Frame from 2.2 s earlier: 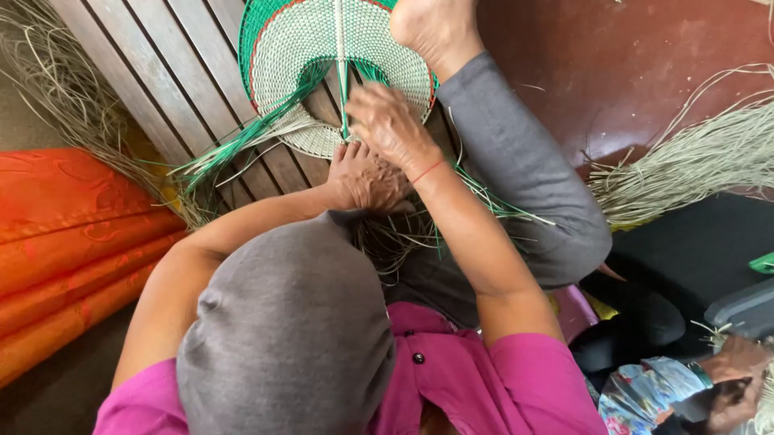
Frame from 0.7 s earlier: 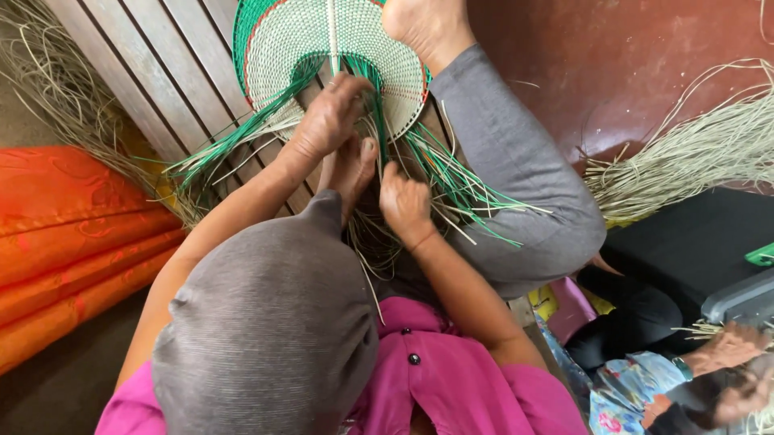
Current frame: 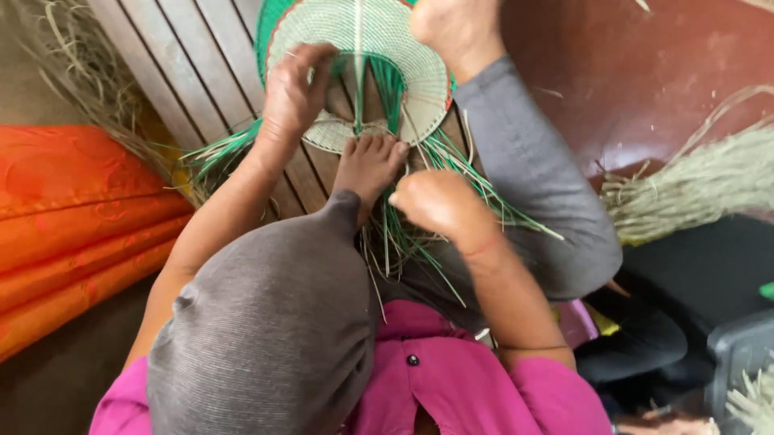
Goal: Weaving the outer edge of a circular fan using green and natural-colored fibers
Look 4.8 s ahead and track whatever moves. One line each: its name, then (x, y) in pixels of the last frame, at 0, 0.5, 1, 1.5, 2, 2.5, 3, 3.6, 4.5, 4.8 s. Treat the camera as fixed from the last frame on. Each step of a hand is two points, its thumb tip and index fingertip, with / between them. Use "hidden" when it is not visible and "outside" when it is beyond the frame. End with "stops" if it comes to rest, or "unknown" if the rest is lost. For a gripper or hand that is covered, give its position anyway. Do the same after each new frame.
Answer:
round green and cream woven fan with loose fiber ends: (358, 58) (360, 60) (360, 56) (358, 51) (357, 51) (354, 52) (349, 49) (360, 41) (354, 46) (351, 42)
left hand: (325, 65)/(333, 51) (317, 120)/(316, 102) (324, 154)/(333, 127) (280, 173)/(267, 184) (332, 102)/(327, 108) (326, 60)/(351, 72) (339, 74)/(352, 81) (342, 82)/(331, 65) (377, 75)/(381, 95) (375, 92)/(375, 99)
right hand: (399, 202)/(415, 203) (352, 112)/(344, 99) (328, 81)/(329, 92) (345, 81)/(338, 90) (388, 175)/(379, 188) (385, 241)/(391, 239) (391, 132)/(398, 138) (376, 92)/(392, 83) (347, 184)/(356, 181) (361, 185)/(355, 198)

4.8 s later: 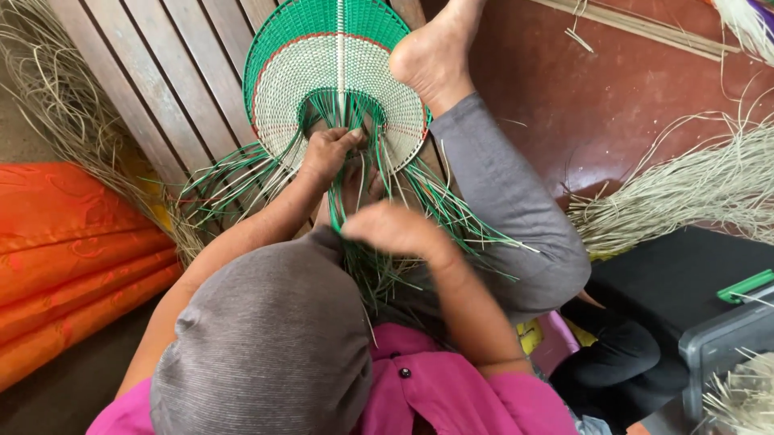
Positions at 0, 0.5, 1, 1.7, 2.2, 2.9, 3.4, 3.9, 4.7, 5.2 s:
left hand: (362, 132)/(362, 138) (363, 133)/(365, 143) (360, 132)/(363, 143) (363, 132)/(365, 145) (361, 129)/(365, 145) (360, 150)/(357, 175) (323, 178)/(326, 192) (287, 230)/(286, 240) (316, 111)/(274, 123) (296, 138)/(293, 129)
right hand: (355, 222)/(348, 234) (367, 132)/(380, 129) (387, 127)/(386, 128) (378, 118)/(382, 124) (327, 210)/(334, 208) (356, 111)/(334, 119) (341, 140)/(348, 135) (332, 131)/(338, 138) (340, 134)/(337, 144) (340, 132)/(339, 141)

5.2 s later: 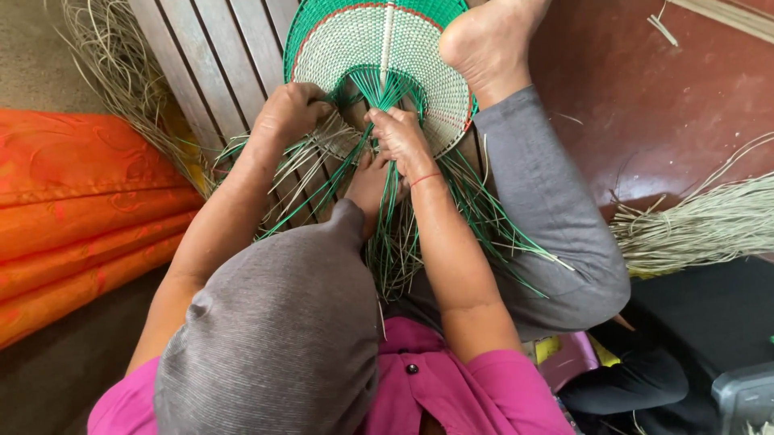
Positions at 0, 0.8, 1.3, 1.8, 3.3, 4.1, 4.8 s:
left hand: (326, 110)/(324, 100) (325, 111)/(318, 105) (385, 173)/(385, 174) (347, 119)/(323, 124) (374, 132)/(372, 135) (373, 113)/(364, 130) (376, 120)/(368, 135)
right hand: (372, 108)/(371, 118) (375, 112)/(369, 121) (359, 112)/(367, 129) (367, 120)/(383, 125) (384, 129)/(387, 141) (444, 313)/(445, 309) (383, 132)/(384, 128)

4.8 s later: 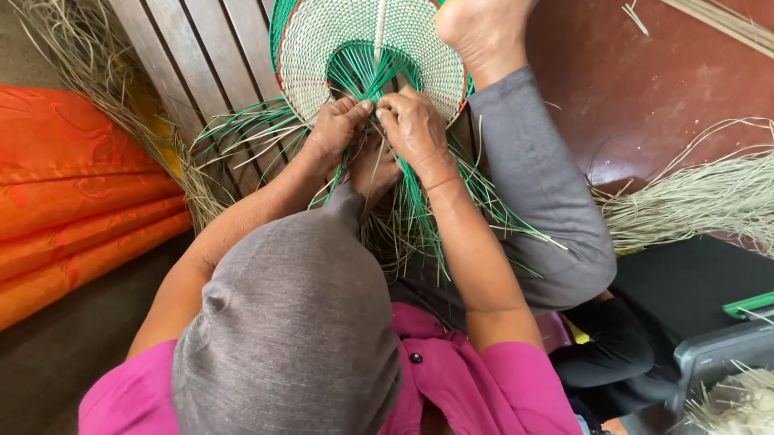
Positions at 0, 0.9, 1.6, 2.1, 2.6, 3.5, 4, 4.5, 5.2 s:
left hand: (369, 101)/(360, 117) (369, 96)/(358, 120) (372, 102)/(367, 116) (363, 97)/(358, 120) (368, 93)/(376, 113) (366, 97)/(363, 119) (376, 103)/(363, 120) (378, 109)/(368, 128) (374, 121)/(372, 140)
right hand: (378, 114)/(379, 110) (375, 120)/(383, 124) (382, 111)/(382, 112) (302, 169)/(310, 176) (412, 95)/(424, 101) (375, 132)/(384, 131) (338, 166)/(330, 176) (386, 128)/(402, 137) (462, 214)/(488, 207)

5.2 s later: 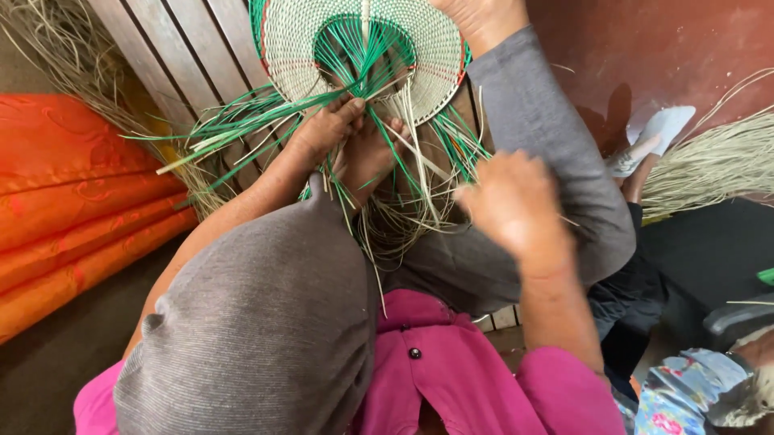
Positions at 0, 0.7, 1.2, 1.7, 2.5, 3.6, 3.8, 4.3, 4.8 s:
left hand: (368, 102)/(368, 123) (358, 106)/(361, 115) (361, 105)/(357, 109) (358, 103)/(358, 109) (292, 194)/(280, 196) (348, 105)/(347, 100) (344, 112)/(340, 109) (362, 110)/(356, 120) (355, 113)/(352, 115)
right hand: (462, 196)/(490, 187) (386, 156)/(374, 148) (390, 122)/(387, 105) (366, 110)/(370, 121) (362, 98)/(366, 105) (368, 99)/(365, 100) (367, 97)/(364, 98) (369, 102)/(362, 115) (366, 106)/(364, 110)

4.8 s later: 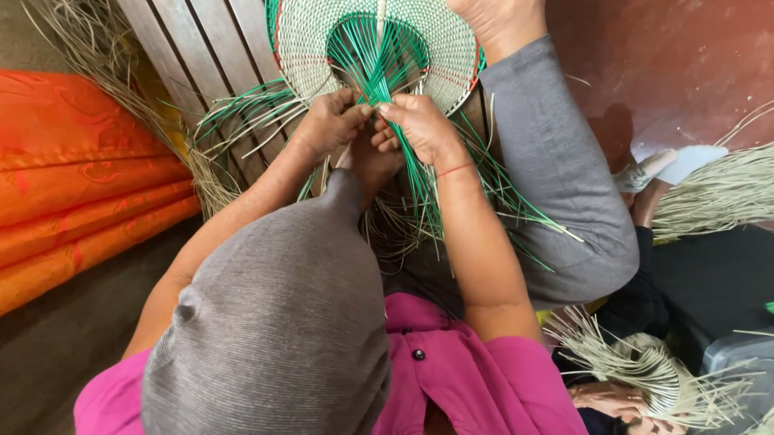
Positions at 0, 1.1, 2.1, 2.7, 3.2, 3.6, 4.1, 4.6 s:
left hand: (369, 110)/(366, 112) (351, 113)/(346, 110) (353, 99)/(337, 102) (388, 167)/(376, 163) (353, 113)/(348, 93) (344, 104)/(353, 76) (352, 121)/(349, 115) (262, 192)/(271, 189)
right hand: (381, 104)/(378, 108) (361, 97)/(368, 102) (360, 88)/(374, 111) (349, 106)/(365, 115) (369, 107)/(369, 109) stops

